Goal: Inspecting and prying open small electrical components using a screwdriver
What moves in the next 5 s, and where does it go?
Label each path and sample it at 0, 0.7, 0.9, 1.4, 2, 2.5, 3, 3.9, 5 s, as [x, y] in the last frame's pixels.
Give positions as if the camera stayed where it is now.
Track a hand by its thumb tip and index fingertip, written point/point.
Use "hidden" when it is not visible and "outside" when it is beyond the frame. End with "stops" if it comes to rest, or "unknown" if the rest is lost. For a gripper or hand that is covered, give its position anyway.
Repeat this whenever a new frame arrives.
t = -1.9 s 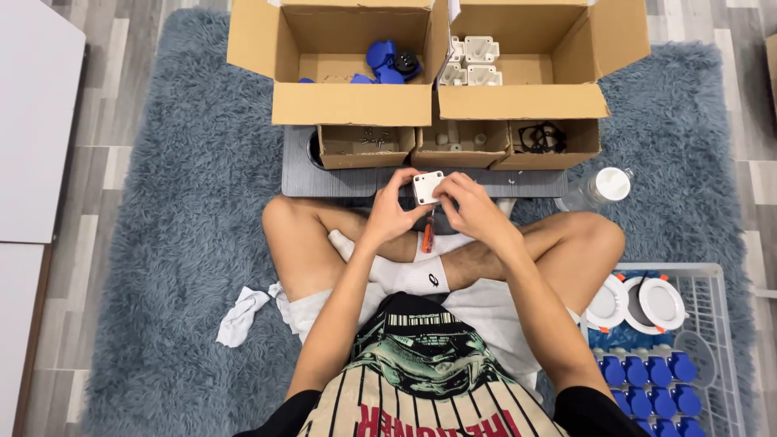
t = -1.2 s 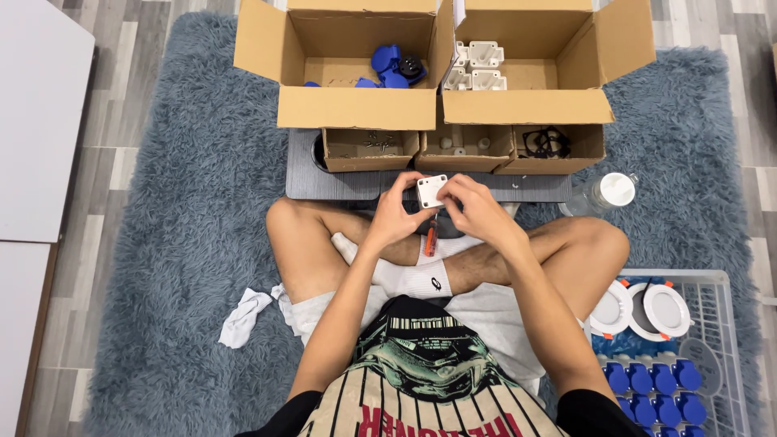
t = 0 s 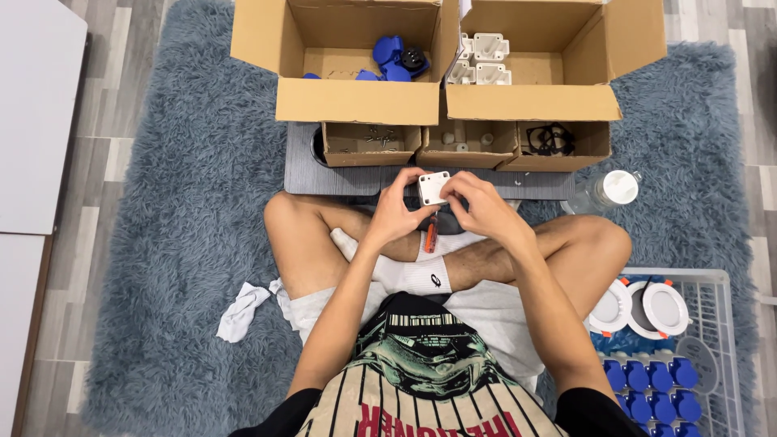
white square plastic socket housing: [435, 188] [435, 188] [435, 190] [422, 206] [423, 230] [426, 248] [429, 253] stops
left hand: [435, 211]/[425, 177] [436, 211]/[425, 176] [436, 212]/[425, 177] [426, 226]/[417, 182] [425, 248]/[416, 209] [422, 265]/[420, 226] [422, 265]/[419, 230] [419, 259]/[417, 226] [416, 257]/[420, 236]
right hand: [452, 197]/[446, 198] [451, 198]/[446, 202] [453, 197]/[448, 199] [464, 183]/[457, 181] [459, 213]/[444, 201] [436, 260]/[433, 227] [437, 262]/[434, 230] [438, 259]/[435, 231] [437, 276]/[432, 245]

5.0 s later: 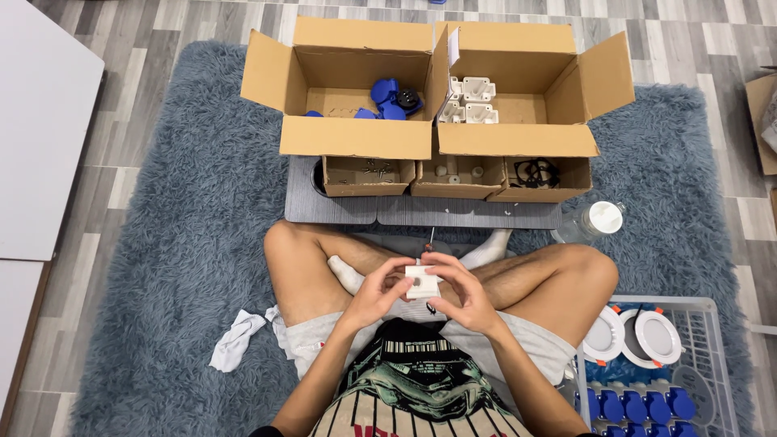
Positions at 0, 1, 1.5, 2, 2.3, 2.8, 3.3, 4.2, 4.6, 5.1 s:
white square plastic socket housing: [422, 282] [423, 278] [424, 275] [423, 276] [420, 278] [421, 277] [420, 270] [434, 272] [450, 260] [505, 176]
left hand: [409, 281]/[413, 261] [421, 302]/[412, 254] [420, 301]/[410, 253] [420, 300]/[411, 255] [415, 293]/[413, 259] [418, 297]/[413, 259] [415, 291]/[409, 257] [400, 385]/[411, 366] outside [378, 398]/[384, 393]
right hand: [429, 299]/[424, 269] [438, 278]/[430, 258] [437, 278]/[433, 251] [441, 275]/[430, 257] [432, 286]/[427, 258] [430, 287]/[427, 257] [431, 287]/[429, 256] [439, 288]/[437, 258] [455, 274]/[454, 245] [517, 197]/[524, 154]

